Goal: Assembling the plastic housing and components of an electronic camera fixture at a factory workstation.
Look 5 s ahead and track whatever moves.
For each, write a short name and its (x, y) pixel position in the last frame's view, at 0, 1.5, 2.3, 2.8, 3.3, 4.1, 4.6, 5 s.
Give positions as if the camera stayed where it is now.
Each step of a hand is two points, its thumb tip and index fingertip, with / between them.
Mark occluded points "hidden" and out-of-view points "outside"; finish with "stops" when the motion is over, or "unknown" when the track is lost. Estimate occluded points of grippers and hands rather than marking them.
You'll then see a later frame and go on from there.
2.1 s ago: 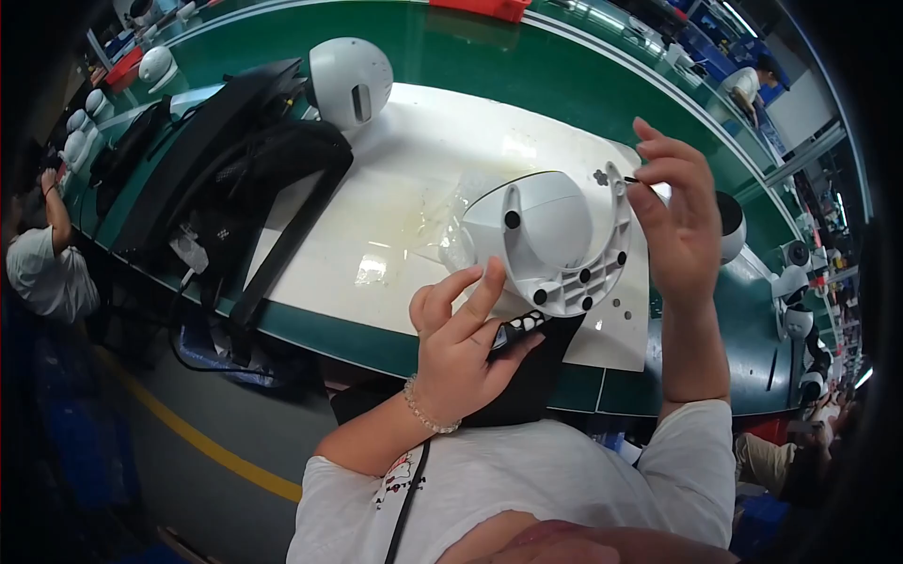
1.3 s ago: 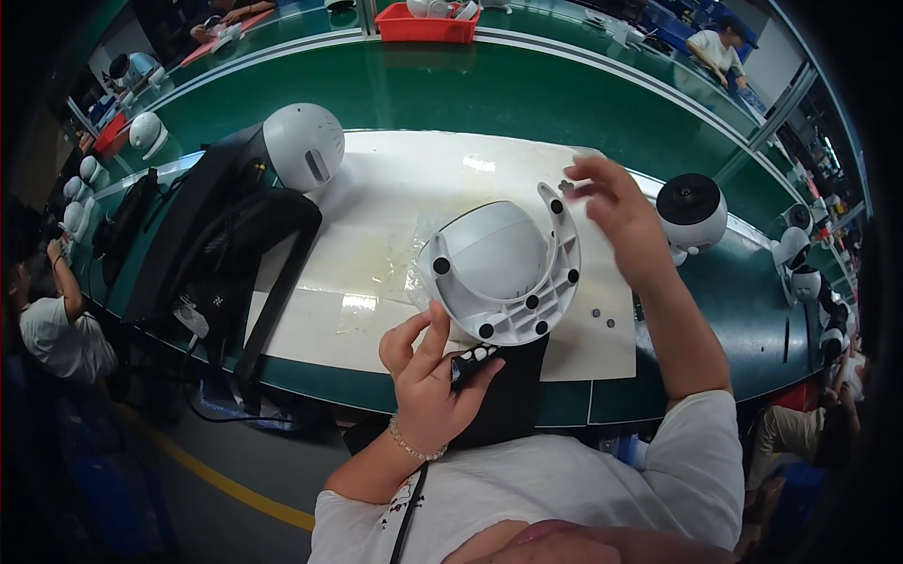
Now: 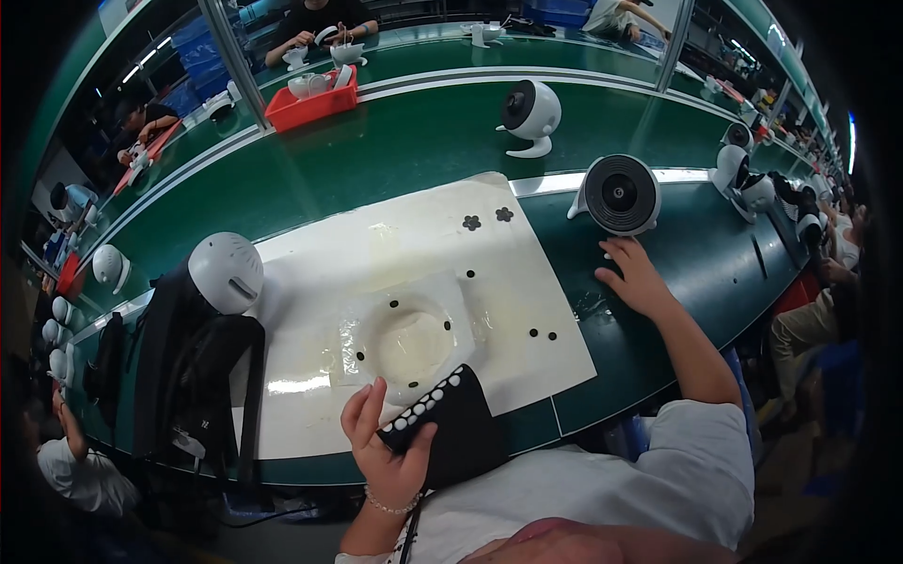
black sheet of adhesive rubber pads: (449, 427) (463, 438) (462, 438) (468, 435) (463, 423) stops
left hand: (431, 426)/(410, 406) (450, 431)/(425, 415) (446, 427)/(429, 428) (456, 429)/(432, 433) (448, 417)/(426, 406) (445, 404)/(426, 398) stops
right hand: (604, 267)/(605, 241) (484, 418)/(476, 390) (485, 397)/(479, 383) (488, 430)/(486, 430) (453, 329)/(422, 254) (480, 359)/(459, 272) (476, 361)/(457, 294) (471, 368)/(459, 366)

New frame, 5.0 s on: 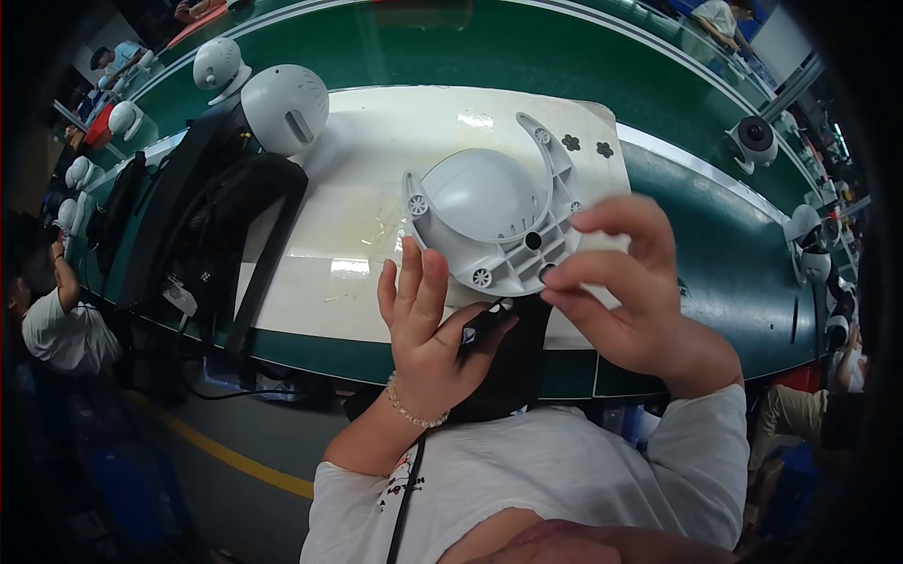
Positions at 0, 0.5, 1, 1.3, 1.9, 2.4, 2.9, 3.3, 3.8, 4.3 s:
left hand: (499, 319)/(486, 301) (507, 316)/(490, 298) (493, 319)/(494, 301) (490, 321)/(493, 301) (504, 330)/(483, 318) (506, 330)/(482, 319) (512, 333)/(494, 317) (512, 329)/(491, 318) (503, 322)/(482, 313) (498, 323)/(475, 309)
right hand: (566, 287)/(562, 279) (500, 282)/(497, 267) (513, 324)/(504, 281) (524, 336)/(517, 336) (549, 324)/(594, 304) (539, 321)/(570, 329) (448, 211)/(405, 97) (525, 158)/(551, 31) (558, 136)/(568, 77) (596, 178)/(589, 135)

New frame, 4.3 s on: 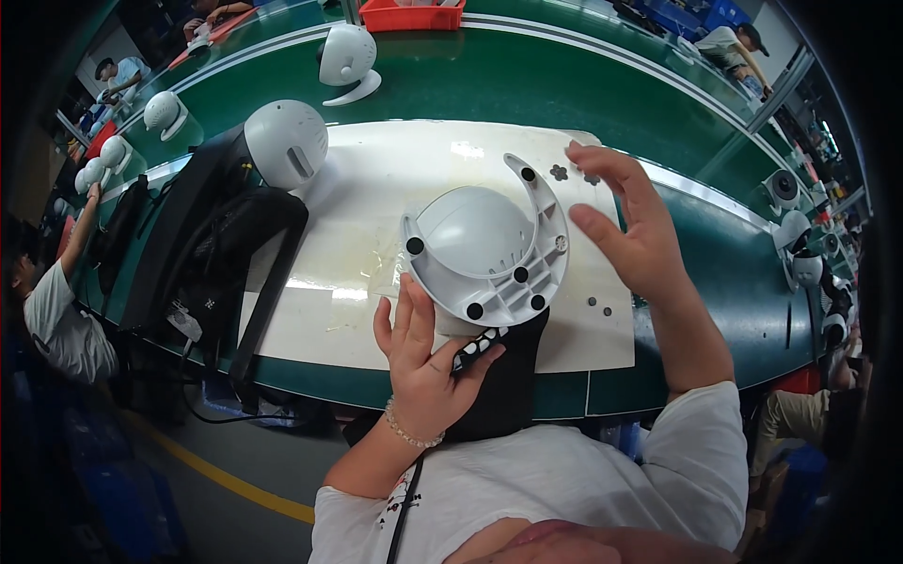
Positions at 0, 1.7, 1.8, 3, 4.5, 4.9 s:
left hand: (492, 349)/(470, 336) (486, 348)/(464, 331) (487, 348)/(464, 331) (471, 362)/(455, 344) (482, 380)/(468, 356) (482, 374)/(463, 367)
right hand: (580, 209)/(574, 168) (581, 258)/(577, 218) (583, 246)/(572, 204) (481, 117)/(478, 112) (539, 365)/(538, 335) (551, 352)/(546, 330)

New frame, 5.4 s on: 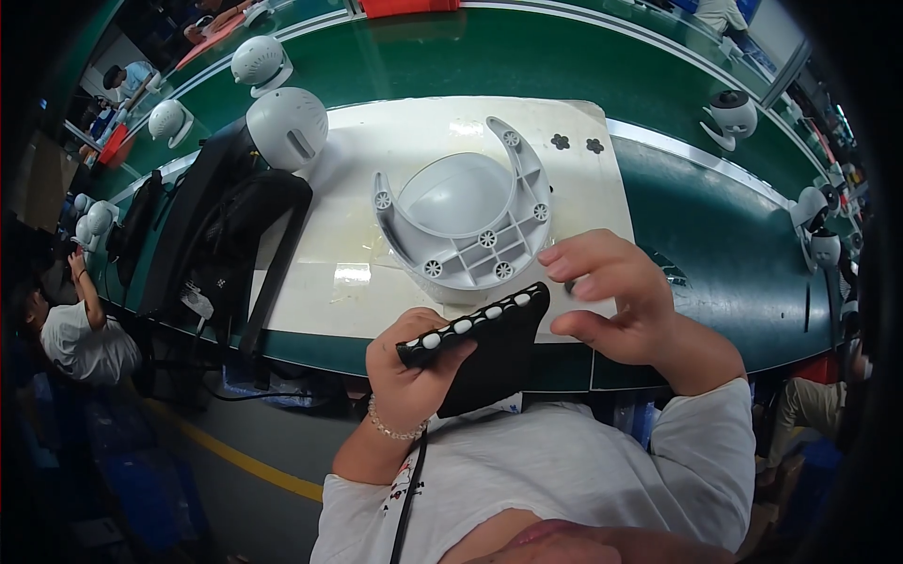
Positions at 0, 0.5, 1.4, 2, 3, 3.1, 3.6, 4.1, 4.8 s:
left hand: (473, 341)/(449, 339) (473, 340)/(454, 337) (477, 319)/(470, 300) (468, 322)/(469, 302) (465, 318)/(469, 300) (464, 318)/(468, 300) (466, 316)/(470, 300) (476, 310)/(471, 294) (470, 318)/(465, 300)
right hand: (552, 319)/(565, 301) (538, 325)/(560, 318) (535, 271)/(517, 178) (528, 339)/(465, 336) (542, 271)/(513, 232) (528, 271)/(505, 229) (476, 281)/(467, 267) (503, 316)/(495, 301) (474, 342)/(467, 344)

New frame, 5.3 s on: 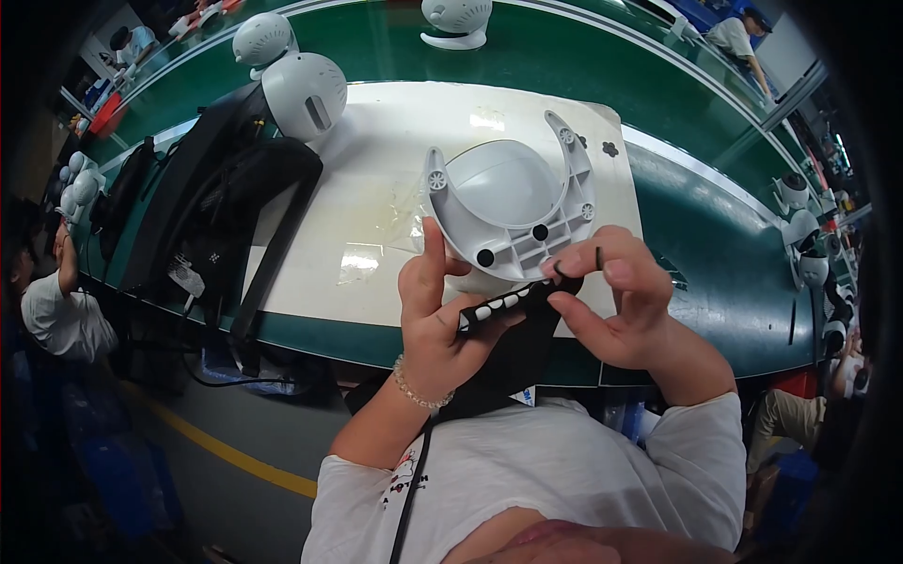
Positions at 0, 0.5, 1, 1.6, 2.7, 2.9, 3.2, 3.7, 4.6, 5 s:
white round device with crescent base: (508, 197) (508, 197) (508, 197) (508, 197) (508, 197) (508, 197) (508, 197) (508, 197) (568, 29) (594, 27)
white round device with crescent base: (456, 17) (456, 17) (456, 17) (456, 17) (456, 17) (456, 17) (456, 17) (456, 17) (456, 17) (648, 49)
right hand: (552, 307)/(578, 277) (512, 215)/(529, 91) (458, 191)/(392, 121) (577, 131)/(584, 74) (604, 209)/(598, 204) (596, 214)/(591, 213) (596, 211)/(592, 205) (597, 241)/(594, 225) (548, 84)/(552, 74) (611, 89)/(623, 82)

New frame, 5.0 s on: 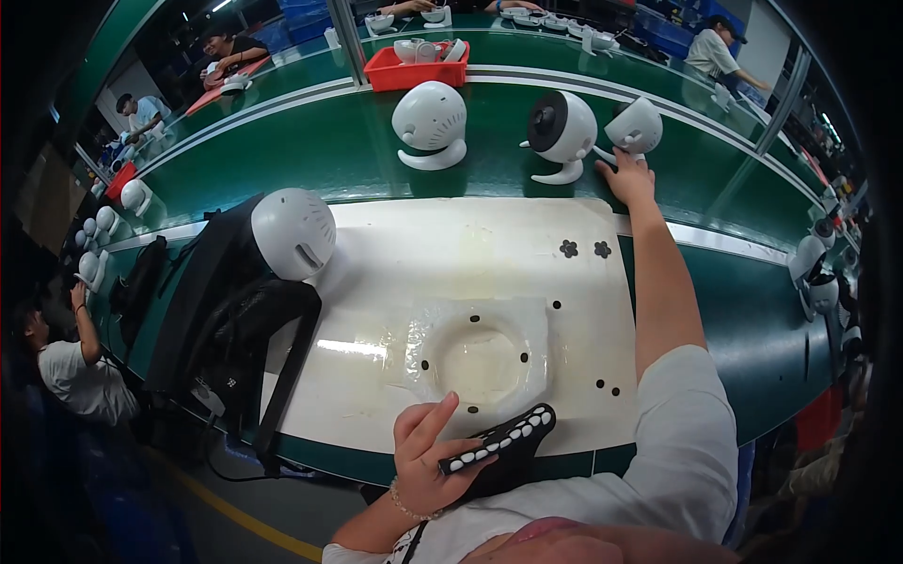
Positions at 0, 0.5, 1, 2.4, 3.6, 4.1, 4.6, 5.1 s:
white round device with crescent base: (634, 130) (625, 242) (481, 370) stops
black sheet of adhesive rubber pads: (504, 448) (502, 460) (501, 463) (500, 485) (508, 462) (508, 464) (511, 457) (511, 455)
right hand: (603, 163)/(615, 152) (677, 181)/(660, 192) (559, 417)/(571, 351) (529, 477)/(526, 480) (562, 418)/(577, 376) (557, 430)/(542, 417) (576, 367)/(580, 351) (573, 364)/(573, 353)

